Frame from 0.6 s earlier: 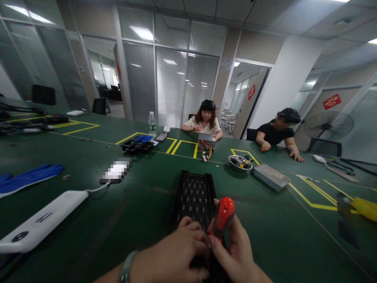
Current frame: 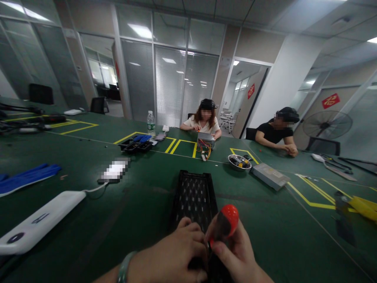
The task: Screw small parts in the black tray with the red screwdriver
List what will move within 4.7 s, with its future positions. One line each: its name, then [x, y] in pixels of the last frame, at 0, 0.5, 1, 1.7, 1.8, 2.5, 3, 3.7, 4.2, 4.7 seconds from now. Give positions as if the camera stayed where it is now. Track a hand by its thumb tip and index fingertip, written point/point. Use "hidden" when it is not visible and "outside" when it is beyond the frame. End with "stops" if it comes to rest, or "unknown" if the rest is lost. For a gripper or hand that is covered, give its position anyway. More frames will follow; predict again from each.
red and black screwdriver: [221, 230] [218, 228] [224, 229] [245, 229] [259, 230] [203, 221] [199, 223] [199, 223] [243, 230] [320, 260]
black plastic tray: [196, 215] [195, 215] [195, 216] [196, 221] [196, 220] [195, 221] [193, 224] [193, 223] [239, 225] [306, 249]
small yellow circuit board: hidden hidden hidden hidden hidden [186, 278] [186, 278] [186, 278] outside outside
left hand: outside/[207, 268] [206, 280]/[211, 267] [204, 282]/[204, 270] outside/[207, 271] outside/[207, 271] [210, 255]/[191, 254] [198, 235]/[196, 229] [192, 214]/[192, 219] [168, 182]/[165, 179] [125, 166]/[115, 166]
right hand: [218, 244]/[214, 226] [220, 241]/[218, 207] [223, 241]/[217, 216] [244, 232]/[242, 206] [256, 229]/[254, 206] [205, 217]/[195, 214] [201, 219]/[194, 219] [216, 212]/[217, 216] [259, 221]/[256, 225] [340, 261]/[331, 256]

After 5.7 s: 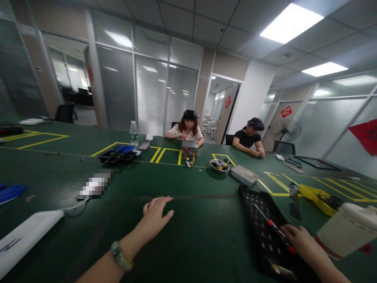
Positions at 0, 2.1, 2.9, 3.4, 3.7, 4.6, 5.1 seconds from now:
red and black screwdriver: [282, 234] [275, 228] [276, 231] [219, 220] [192, 213] stops
black plastic tray: [269, 228] [269, 228] [266, 220] [215, 219] [186, 216] stops
small yellow circuit board: [284, 271] [277, 253] [273, 244] [211, 239] [183, 231] stops
left hand: [172, 210]/[171, 199] [167, 214]/[169, 206] [167, 215]/[171, 206] [168, 206]/[171, 201] [166, 204]/[167, 193] [175, 237]/[175, 241] [174, 260]/[167, 258]
right hand: [285, 227]/[282, 230] [287, 250]/[277, 243] [279, 219]/[279, 224] [227, 204]/[228, 211] [201, 200]/[202, 205] [200, 245]/[196, 249] [198, 232]/[196, 234]

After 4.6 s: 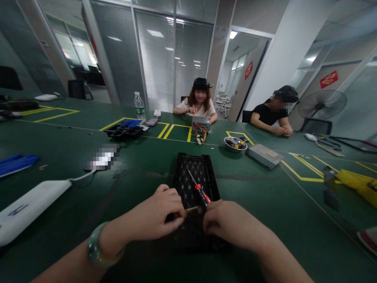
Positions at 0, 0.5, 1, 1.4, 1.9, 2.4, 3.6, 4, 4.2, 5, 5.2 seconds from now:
small yellow circuit board: [193, 211] [191, 212] [187, 214] [190, 208] [196, 199] [191, 241] [186, 242] [186, 243] [186, 245] stops
left hand: [181, 220]/[181, 224] [180, 244]/[172, 241] [178, 236]/[172, 238] [179, 231]/[174, 235] [180, 220]/[174, 221] [169, 237]/[169, 246] [180, 228]/[182, 230] [185, 189]/[189, 189] [178, 183]/[183, 181] [177, 186]/[182, 184] [177, 186]/[182, 183]
right hand: [211, 231]/[207, 234] [209, 216]/[207, 219] [197, 216]/[193, 210] [197, 214]/[195, 210] [204, 207]/[201, 204] [202, 247]/[197, 239] [199, 254]/[193, 239] [193, 245]/[192, 245] [195, 240]/[193, 245] [196, 239]/[192, 242] [194, 241]/[190, 243]

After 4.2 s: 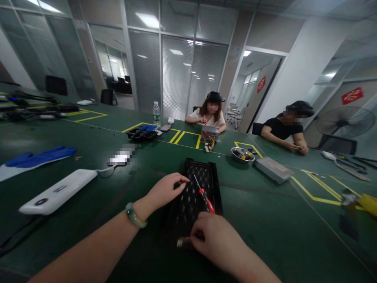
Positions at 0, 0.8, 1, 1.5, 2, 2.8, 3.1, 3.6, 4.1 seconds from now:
left hand: [184, 184]/[189, 183] [183, 187]/[188, 186] [183, 187]/[188, 185] [181, 185]/[185, 172] [183, 186]/[180, 172] [180, 188]/[181, 173] [180, 187]/[181, 173] [184, 187]/[185, 176] [192, 243]/[198, 248]
right hand: [196, 238]/[193, 242] [196, 237]/[192, 239] [194, 239]/[190, 240] [189, 242]/[187, 242] [192, 239]/[188, 242] [192, 239]/[189, 242] [191, 241]/[189, 242] [205, 205]/[210, 188] [207, 209]/[207, 190]

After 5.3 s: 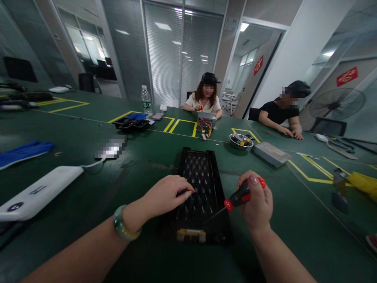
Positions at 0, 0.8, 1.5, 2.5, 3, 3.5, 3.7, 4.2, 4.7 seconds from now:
red and black screwdriver: [239, 197] [235, 195] [224, 207] [225, 204] [221, 216] [213, 215] [211, 213] [208, 205] [210, 198]
left hand: [190, 193]/[194, 194] [186, 226]/[190, 219] [179, 218]/[182, 221] [181, 224]/[178, 225] stops
right hand: [252, 174]/[242, 187] [255, 175]/[243, 183] [232, 192]/[228, 198] [214, 195]/[223, 197] [209, 212]/[220, 210] [197, 231]/[215, 200] [201, 224]/[216, 181] [197, 219]/[212, 177] [201, 209]/[215, 170]

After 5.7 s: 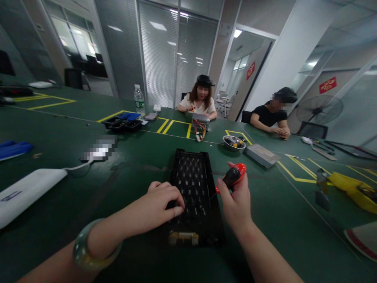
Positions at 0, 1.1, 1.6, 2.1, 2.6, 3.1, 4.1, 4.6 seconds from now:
red and black screwdriver: [227, 181] [239, 185] [241, 188] [226, 194] [228, 194] stops
left hand: [181, 210]/[183, 210] [194, 227]/[197, 232] [196, 228]/[198, 227] [193, 213]/[194, 214] [192, 213]/[193, 214] [191, 214]/[193, 214] [191, 214]/[193, 215] [193, 223]/[196, 222]
right hand: [220, 180]/[229, 165] [232, 182]/[239, 168] [232, 184]/[239, 170] [216, 195]/[223, 175] [217, 194]/[225, 174] unknown

